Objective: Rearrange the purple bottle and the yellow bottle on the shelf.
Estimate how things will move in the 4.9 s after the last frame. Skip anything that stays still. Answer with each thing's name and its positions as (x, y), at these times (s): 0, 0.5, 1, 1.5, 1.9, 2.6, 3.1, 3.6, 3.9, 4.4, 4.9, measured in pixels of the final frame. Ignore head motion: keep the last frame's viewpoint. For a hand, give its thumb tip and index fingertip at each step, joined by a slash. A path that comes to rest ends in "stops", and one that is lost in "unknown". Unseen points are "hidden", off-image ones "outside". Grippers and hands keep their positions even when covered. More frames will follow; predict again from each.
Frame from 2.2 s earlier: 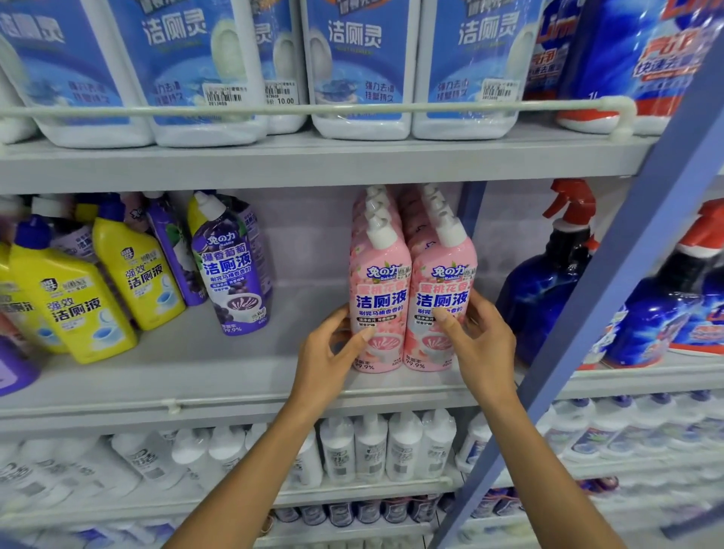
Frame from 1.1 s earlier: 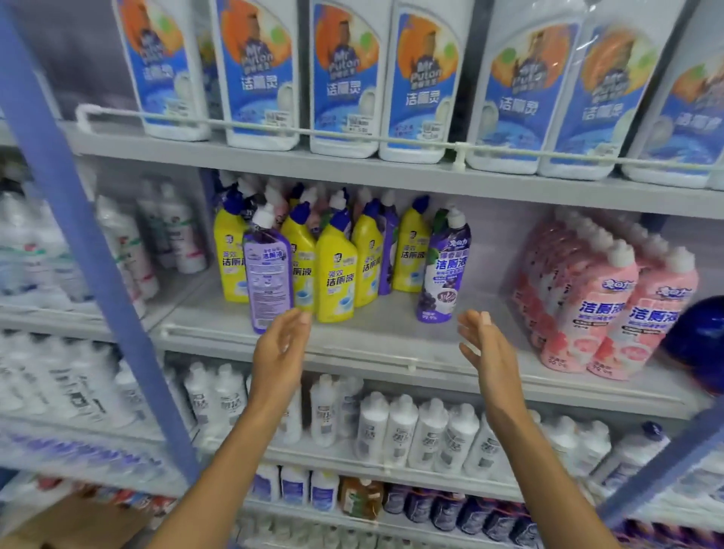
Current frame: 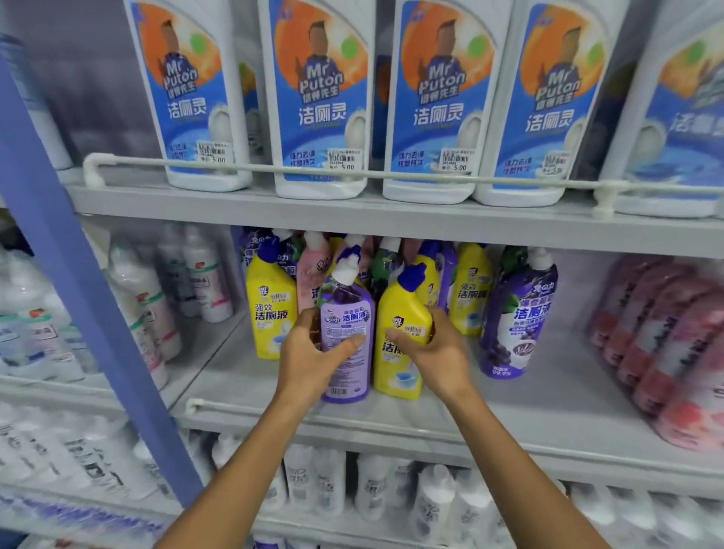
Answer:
purple toilet cleaner bottle: (346, 331) (463, 344) (483, 311) (487, 304) (475, 296) stops
yellow toilet cleaner bottle: (402, 335) (528, 357) (551, 335) (551, 321) (529, 310) stops
yellow toilet cleaner bottle: (347, 311) (347, 311) (347, 311) (347, 311) (347, 311) (347, 311) (351, 317) (360, 331) (422, 332) (526, 328) (523, 317)
purple toilet cleaner bottle: (385, 272) (385, 272) (385, 272) (385, 272) (385, 272) (385, 272) (383, 300) (417, 327) (461, 339) (572, 360) (587, 352)
left hand: (360, 340)/(336, 319) (456, 368)/(447, 346) (486, 331)/(462, 324) (492, 325)/(466, 315) (468, 319)/(456, 310) (291, 280)/(308, 293) (354, 309)/(336, 298) (369, 330)/(357, 325) (432, 341)/(421, 340) (531, 364)/(517, 354) (528, 348)/(504, 338)
right hand: (388, 331)/(410, 316) (518, 353)/(541, 357) (540, 337)/(563, 350) (537, 330)/(560, 337) (559, 324)/(551, 331) (403, 276)/(400, 276) (370, 271)/(399, 262) (421, 306)/(430, 293) (443, 342)/(460, 319) (550, 371)/(565, 370) (564, 368)/(588, 341)

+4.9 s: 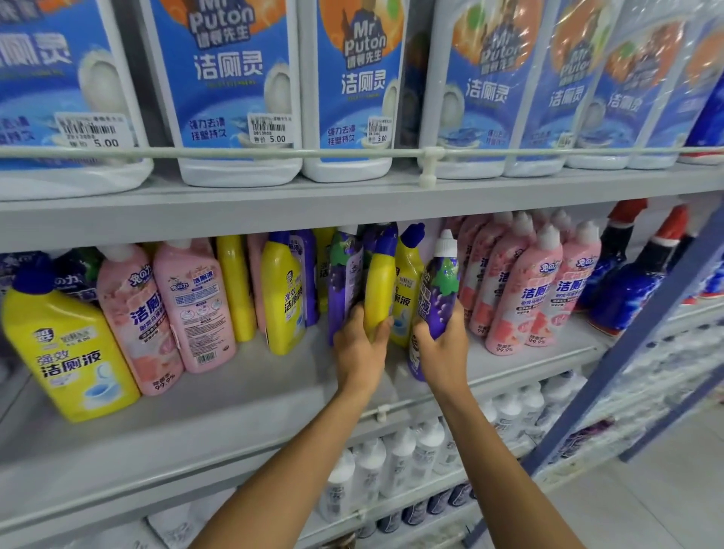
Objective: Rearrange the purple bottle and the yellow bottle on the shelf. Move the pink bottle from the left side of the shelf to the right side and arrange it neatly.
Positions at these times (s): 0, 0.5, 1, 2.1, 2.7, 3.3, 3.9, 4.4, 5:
yellow toilet cleaner bottle: (380, 285) (364, 290) (352, 292) (352, 301) stops
purple toilet cleaner bottle: (434, 306) (417, 313) (394, 304) stops
pink toilet cleaner bottle: (139, 320) (139, 320) (139, 320) (139, 320) (132, 301) (166, 334) (234, 329) (442, 311) (418, 297)
pink toilet cleaner bottle: (195, 306) (195, 306) (195, 306) (195, 306) (196, 308) (248, 330) (358, 323) (489, 294) (475, 287)
left hand: (389, 314)/(368, 309) (373, 320)/(350, 310) (365, 318)/(351, 319) (48, 337)/(87, 354) (144, 314)/(126, 308) (168, 345)/(147, 321) (268, 363)/(255, 345) (464, 341)/(452, 311) (440, 313)/(424, 292)
right hand: (420, 324)/(433, 295) (403, 331)/(413, 304) (382, 324)/(393, 298) (261, 312)/(272, 295) (163, 283)/(192, 272) (221, 314)/(246, 301) (330, 351)/(340, 331) (468, 302)/(482, 300) (468, 306)/(482, 289)

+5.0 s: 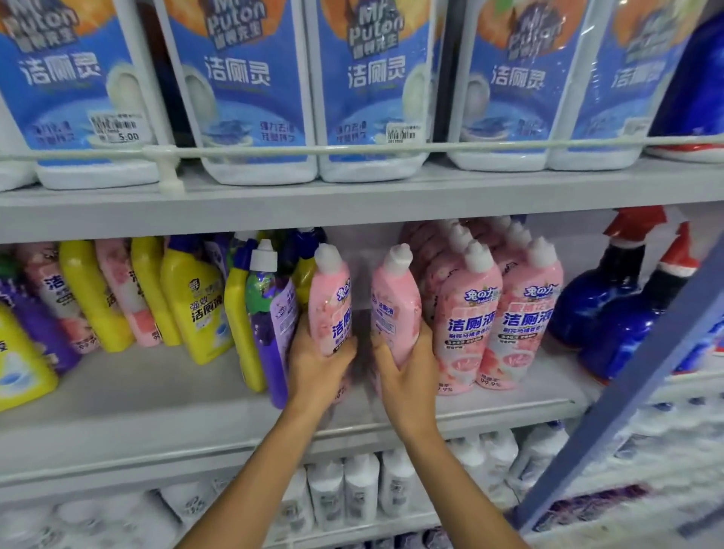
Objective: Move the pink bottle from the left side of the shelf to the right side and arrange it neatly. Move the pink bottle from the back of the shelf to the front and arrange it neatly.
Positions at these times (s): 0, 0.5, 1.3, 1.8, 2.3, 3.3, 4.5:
pink toilet cleaner bottle: (329, 317) (326, 325) (321, 331) (322, 332) (328, 325) (383, 280) (345, 300)
pink toilet cleaner bottle: (396, 311) (380, 302) (379, 270) (381, 264) (379, 271) hidden hidden
left hand: (353, 337)/(337, 312) (347, 347)/(330, 317) (342, 356)/(326, 334) (345, 361)/(321, 330) (328, 363)/(310, 329) (393, 303)/(383, 287) outside
right hand: (378, 334)/(406, 313) (362, 319)/(402, 293) (356, 296)/(384, 293) (362, 291)/(388, 286) (387, 302)/(383, 297) (493, 377)/(443, 351) (137, 381)/(141, 369)

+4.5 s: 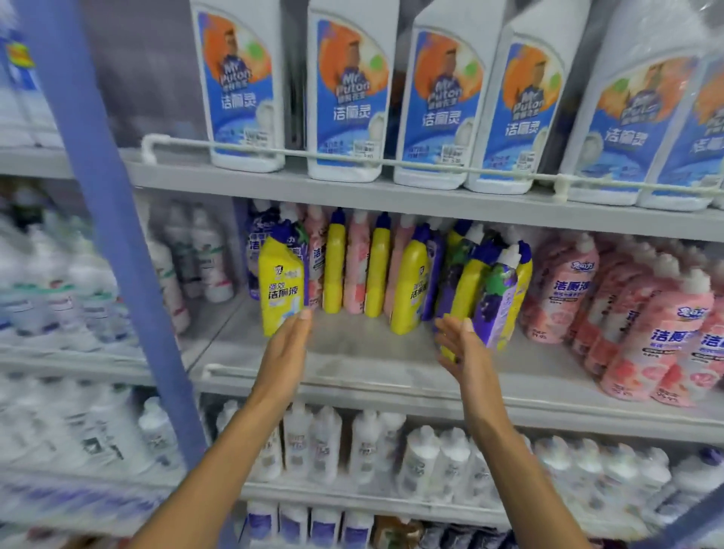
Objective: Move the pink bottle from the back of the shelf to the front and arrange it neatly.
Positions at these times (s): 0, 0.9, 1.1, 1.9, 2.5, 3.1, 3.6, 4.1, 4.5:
pink toilet cleaner bottle: (356, 264) (356, 264) (353, 265) (357, 268) (355, 274) (381, 288) (380, 286) (381, 301) (386, 303)
pink toilet cleaner bottle: hidden hidden hidden hidden hidden (280, 247) (286, 251) (265, 274) (269, 284)
yellow toilet cleaner bottle: (282, 281) (282, 281) (282, 281) (282, 281) (287, 285) (320, 286) (325, 289) stops
purple toilet cleaner bottle: (297, 240) (297, 240) (297, 240) (297, 240) (287, 236) (293, 231) (281, 244) stops
left hand: (307, 307)/(319, 310) (267, 216)/(271, 231) (278, 223)/(279, 234) (289, 217)/(276, 232) (273, 229)/(285, 245) (295, 241)/(307, 252) (292, 236)/(283, 245) (271, 271)/(259, 263) (289, 290)/(279, 275)
right hand: (463, 320)/(439, 317) (349, 213)/(357, 219) (353, 218)/(360, 223) (348, 246)/(364, 228) (348, 253)/(357, 239) (375, 270)/(386, 253) (372, 269)/(390, 243) (370, 291)/(381, 281) (358, 302)/(373, 292)

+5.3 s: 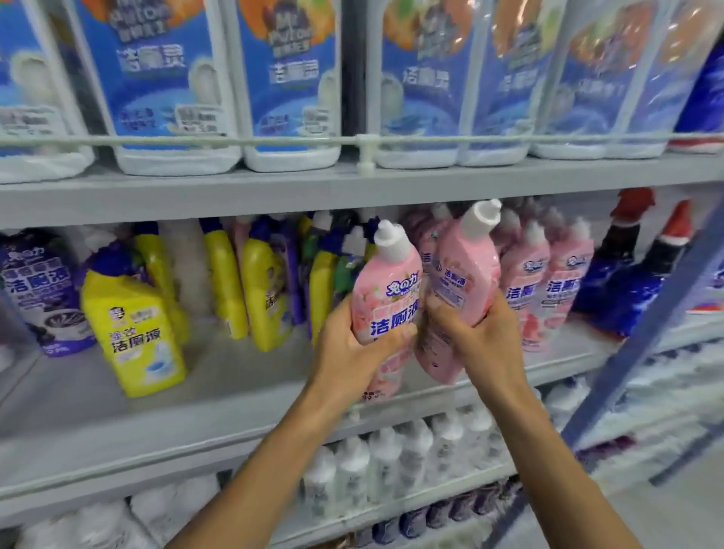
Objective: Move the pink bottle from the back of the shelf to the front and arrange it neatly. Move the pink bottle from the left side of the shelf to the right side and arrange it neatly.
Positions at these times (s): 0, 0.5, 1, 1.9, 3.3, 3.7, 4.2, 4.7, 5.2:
pink toilet cleaner bottle: (458, 292) (462, 298) (471, 305) (470, 297) (451, 280) stops
pink toilet cleaner bottle: (386, 308) (412, 297) (421, 284) (435, 266) (428, 268) stops
left hand: (406, 332)/(390, 300) (431, 305)/(414, 283) (423, 305)/(411, 285) (435, 281)/(424, 274) (364, 293)/(386, 287) (245, 330)/(250, 315) (236, 351)/(230, 334) (131, 362)/(123, 352) (117, 306)/(91, 296)
right hand: (431, 303)/(444, 286) (442, 301)/(462, 289) (454, 320)/(475, 287) (447, 311)/(485, 287) (425, 295)/(451, 283) (418, 294)/(460, 287) (397, 312)/(400, 307) (294, 327)/(296, 312) (231, 266)/(251, 270)

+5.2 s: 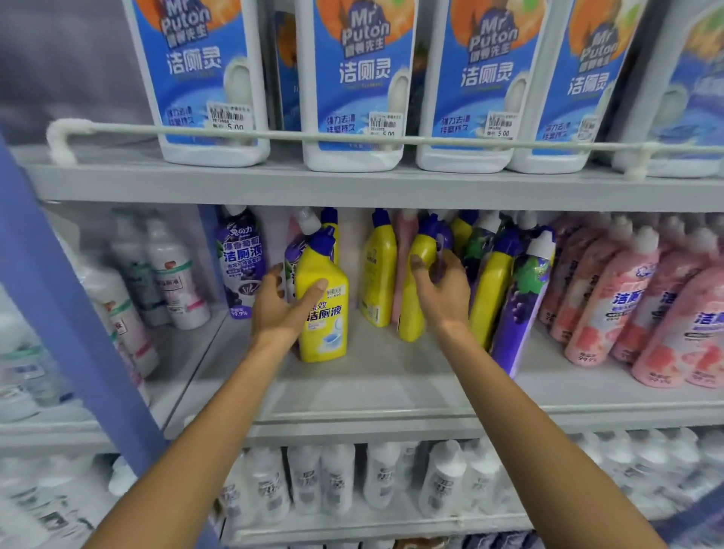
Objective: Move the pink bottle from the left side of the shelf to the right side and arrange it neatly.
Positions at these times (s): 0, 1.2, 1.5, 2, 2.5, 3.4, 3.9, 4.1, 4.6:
yellow toilet cleaner bottle: (321, 299) (346, 299) stops
purple toilet cleaner bottle: (296, 255) (340, 242) stops
yellow toilet cleaner bottle: (416, 281) (385, 292) stops
pink toilet cleaner bottle: hidden (302, 249) (302, 249) (302, 249) (304, 267) (283, 295) (295, 304) (304, 315) (484, 314)
pink toilet cleaner bottle: (404, 260) (404, 260) (404, 260) (404, 260) (404, 265) (422, 293) (424, 304) (435, 305) (571, 310)
yellow toilet cleaner bottle: (378, 269) (379, 233) (378, 226) hidden hidden hidden (378, 233) stops
left hand: (329, 281)/(294, 271) (366, 285)/(331, 266) (364, 286)/(333, 267) (314, 246)/(319, 265) (318, 228)/(303, 238) (305, 303)/(293, 289) (318, 337)/(307, 318) (328, 351)/(316, 329) (504, 373)/(493, 339)
right hand: (415, 257)/(426, 263) (363, 282)/(384, 264) (363, 281)/(382, 263) (390, 262)/(391, 255) (401, 227)/(407, 225) (425, 267)/(433, 251) (398, 318)/(415, 305) (411, 321)/(424, 305) (536, 334)/(552, 313)

